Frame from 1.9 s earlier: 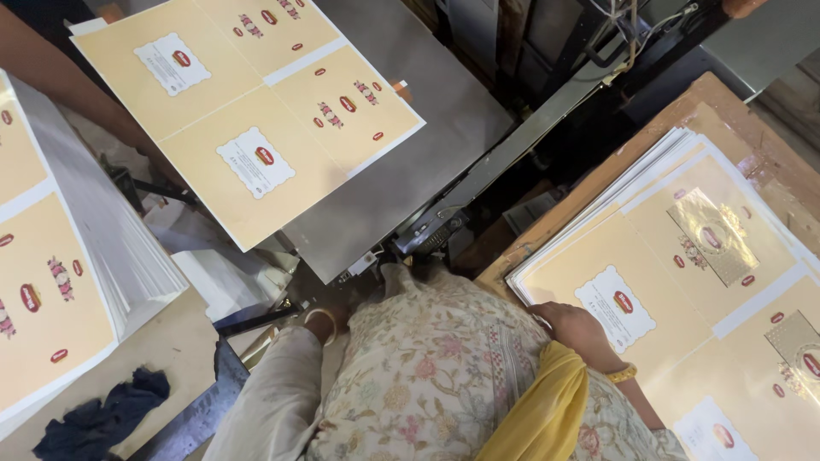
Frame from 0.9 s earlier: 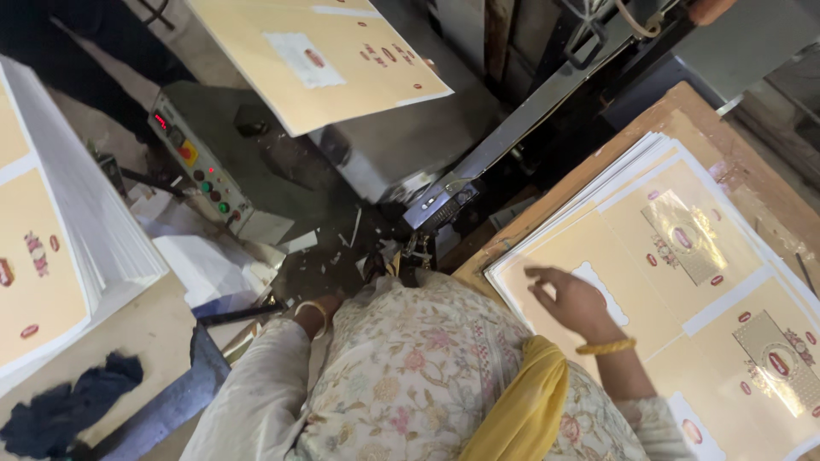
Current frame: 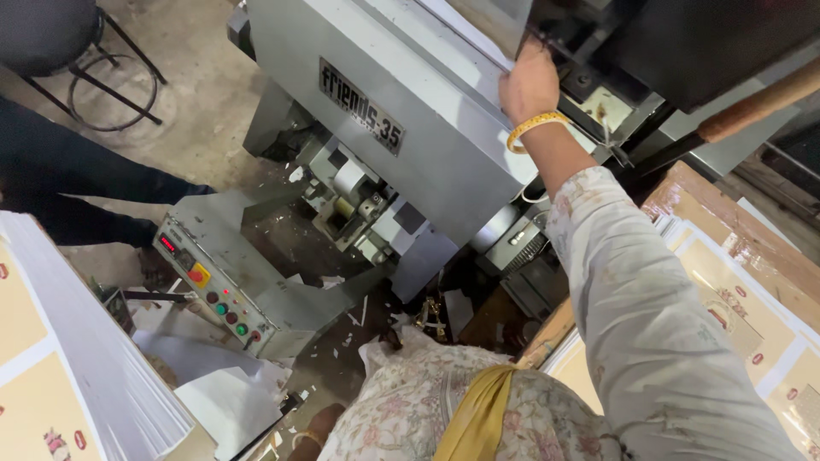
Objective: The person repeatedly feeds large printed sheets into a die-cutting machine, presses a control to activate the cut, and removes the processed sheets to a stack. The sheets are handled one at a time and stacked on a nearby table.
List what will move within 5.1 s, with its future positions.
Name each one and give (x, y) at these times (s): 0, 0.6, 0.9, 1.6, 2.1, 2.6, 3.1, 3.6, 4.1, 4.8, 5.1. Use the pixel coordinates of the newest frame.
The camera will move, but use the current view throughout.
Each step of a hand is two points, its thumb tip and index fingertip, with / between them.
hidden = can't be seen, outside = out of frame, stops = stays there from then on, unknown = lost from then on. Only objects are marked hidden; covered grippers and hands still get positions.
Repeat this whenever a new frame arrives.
cream printed sheet: (471, 28) (397, 51) (413, 98) outside (695, 374) (607, 298) (607, 298) (607, 298) (607, 298) hidden hidden
cream printed sheet: (19, 371) (19, 371) (19, 371) (19, 371) (126, 215) (223, 73) outside outside (684, 242) (637, 330) (600, 324)
left hand: (352, 406)/(354, 406) (395, 294)/(392, 278) (477, 251)/(495, 191) (579, 313)/(569, 309) (470, 349)/(471, 339) (418, 297)/(433, 292) (261, 287)/(263, 276) (340, 180)/(334, 128) (498, 265)/(518, 250) (476, 326)/(479, 320) (450, 323)/(459, 320)
right hand: (503, 72)/(529, 39) (474, 129)/(466, 122) (561, 181)/(539, 177) outside outside (465, 134)/(463, 85) (362, 1)/outside (421, 53)/(406, 51) outside outside outside

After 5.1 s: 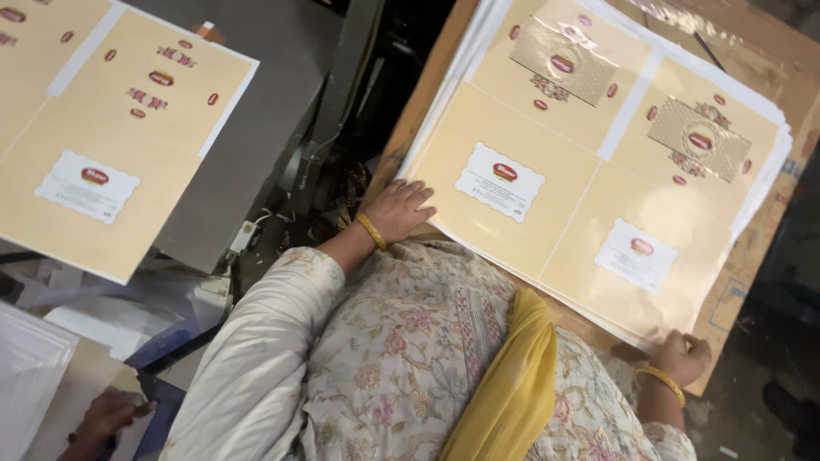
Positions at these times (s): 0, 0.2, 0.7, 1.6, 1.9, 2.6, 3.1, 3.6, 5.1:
cream printed sheet: (600, 164) (597, 161) (537, 166) stops
cream printed sheet: (49, 102) (49, 102) (49, 102) (49, 102) (49, 102) (49, 102) (49, 102) (49, 102) outside
left hand: (423, 217)/(432, 209) (414, 214)/(427, 204) (386, 212)/(396, 180) (306, 233)/(310, 227) (307, 232)/(311, 226) (304, 235)/(308, 229) (302, 241)/(306, 235) (307, 244)/(311, 236) (160, 148)/(169, 134)
right hand: (680, 332)/(685, 329) (682, 343)/(694, 337) (712, 304)/(738, 301) (247, 296)/(170, 285) (237, 446)/(194, 448) (282, 416)/(209, 370) (327, 206)/(315, 198) (377, 183)/(368, 176) outside

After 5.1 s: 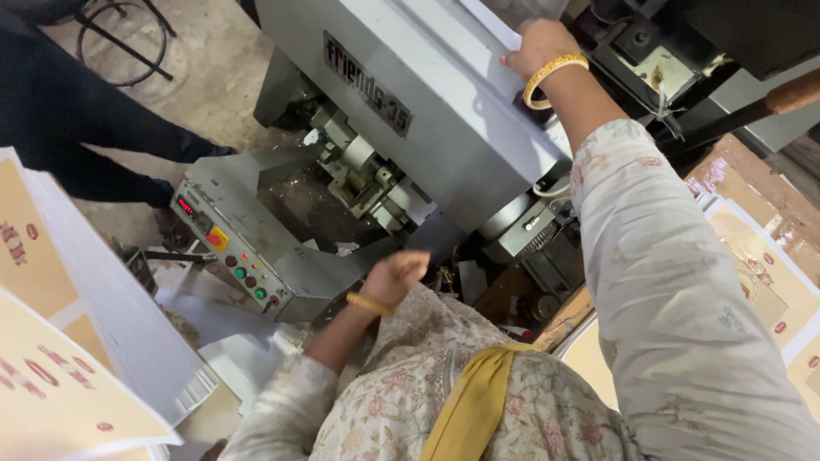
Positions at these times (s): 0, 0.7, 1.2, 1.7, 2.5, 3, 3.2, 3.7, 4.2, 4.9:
cream printed sheet: (493, 23) outside outside (819, 385) (788, 307) (788, 307) (788, 307) (788, 307) hidden hidden
cream printed sheet: (51, 384) (51, 384) (51, 384) hidden hidden hidden (580, 86) outside (795, 409) (819, 393)
left hand: (425, 268)/(430, 255) (592, 237)/(655, 209) (631, 368)/(638, 362) (589, 369)/(601, 329) (427, 316)/(430, 309) (483, 290)/(488, 265) (544, 295)/(556, 254) (649, 314)/(645, 309) (555, 358)/(569, 353) (505, 324)/(513, 300)
right hand: (499, 58)/(521, 34) outside outside outside unknown

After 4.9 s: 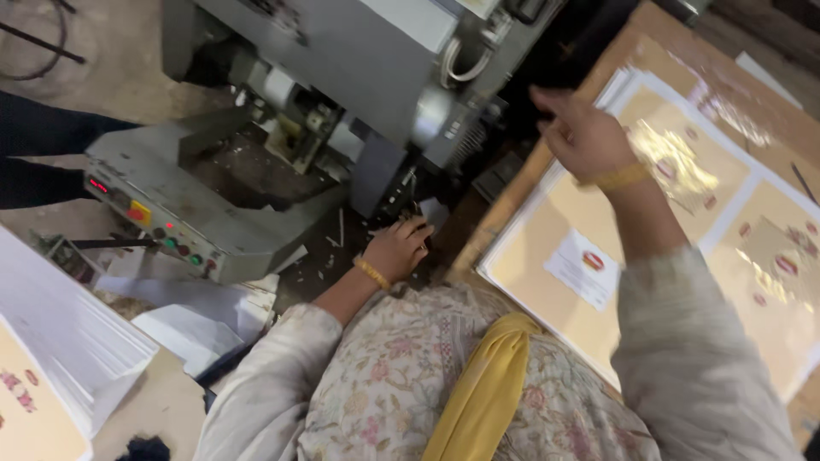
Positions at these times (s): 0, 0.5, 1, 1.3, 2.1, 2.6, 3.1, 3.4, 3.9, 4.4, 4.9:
cream printed sheet: hidden hidden outside (451, 199) (716, 257) (717, 223) (717, 223) (717, 223) (717, 223) (717, 223) hidden
cream printed sheet: hidden outside outside outside outside (109, 203) (255, 3) outside (431, 47) outside (719, 255)
left hand: (424, 255)/(429, 230) (340, 264)/(338, 254) (373, 223)/(367, 184) (416, 161)/(433, 141) (477, 252)/(499, 233) (467, 259)/(477, 223) (339, 263)/(336, 243) (337, 267)/(337, 255) (421, 151)/(421, 104) (534, 247)/(536, 247) (491, 272)/(500, 255)

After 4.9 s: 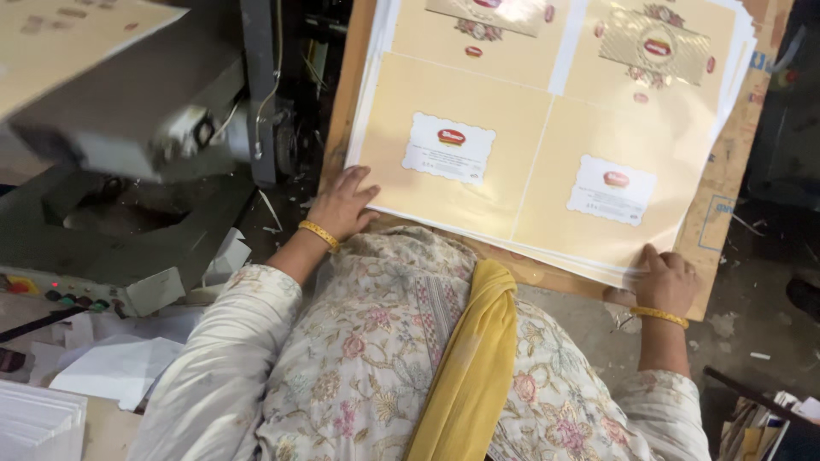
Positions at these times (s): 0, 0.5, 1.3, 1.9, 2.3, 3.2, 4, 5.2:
left hand: (373, 211)/(376, 190) (339, 204)/(336, 180) (245, 271)/(244, 270) (291, 340)/(283, 331) (286, 292)/(280, 284) (236, 291)/(235, 288) (266, 293)/(265, 289) (261, 283)/(254, 274)
right hand: (649, 266)/(652, 247) (496, 110)/(478, 91) (386, 179)/(361, 175) (474, 220)/(452, 175) (414, 214)/(392, 185) (374, 212)/(355, 191) (370, 202)/(356, 179) (367, 194)/(350, 183)

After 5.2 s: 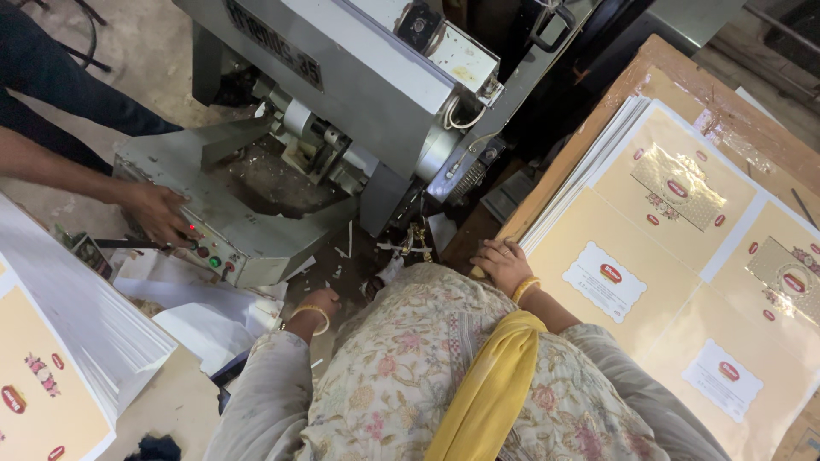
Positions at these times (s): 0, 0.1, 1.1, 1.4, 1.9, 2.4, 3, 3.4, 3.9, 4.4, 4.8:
cream printed sheet: hidden hidden hidden outside (474, 99) outside (700, 290) (708, 292) (702, 292) (691, 291) (691, 291)
left hand: (348, 302)/(342, 291) (346, 301)/(342, 290) (329, 343)/(326, 333) (329, 321)/(327, 310) (400, 220)/(390, 193) (558, 261)/(558, 255) (482, 266)/(488, 265) (487, 271)/(488, 270) (491, 289)/(490, 276) (397, 302)/(396, 295) (339, 408)/(329, 406)
right hand: (482, 273)/(472, 258) (481, 274)/(472, 258) outside outside (638, 183)/(601, 169) outside outside/(718, 445) outside (736, 456)/outside (526, 297)/(531, 268) (492, 290)/(481, 269)

